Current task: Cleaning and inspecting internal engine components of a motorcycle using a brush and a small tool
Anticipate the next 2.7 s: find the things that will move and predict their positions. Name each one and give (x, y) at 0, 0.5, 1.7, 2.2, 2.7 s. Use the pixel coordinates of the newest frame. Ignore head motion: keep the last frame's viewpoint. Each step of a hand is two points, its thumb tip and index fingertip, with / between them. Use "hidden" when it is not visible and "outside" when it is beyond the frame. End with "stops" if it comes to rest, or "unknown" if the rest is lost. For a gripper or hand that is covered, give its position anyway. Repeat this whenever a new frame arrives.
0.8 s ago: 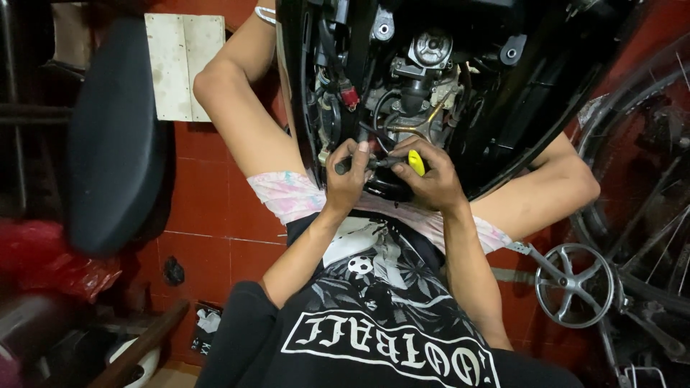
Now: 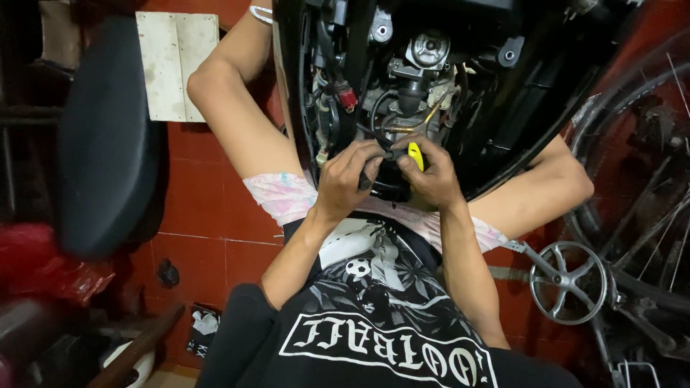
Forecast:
dark cylindrical metal tool: (363, 180) (357, 174) (360, 175) (348, 172) (353, 166)
left hand: (383, 154)/(383, 149) (384, 157)/(388, 156) (384, 154)/(387, 152) (369, 144)/(372, 155) (379, 143)/(375, 159)

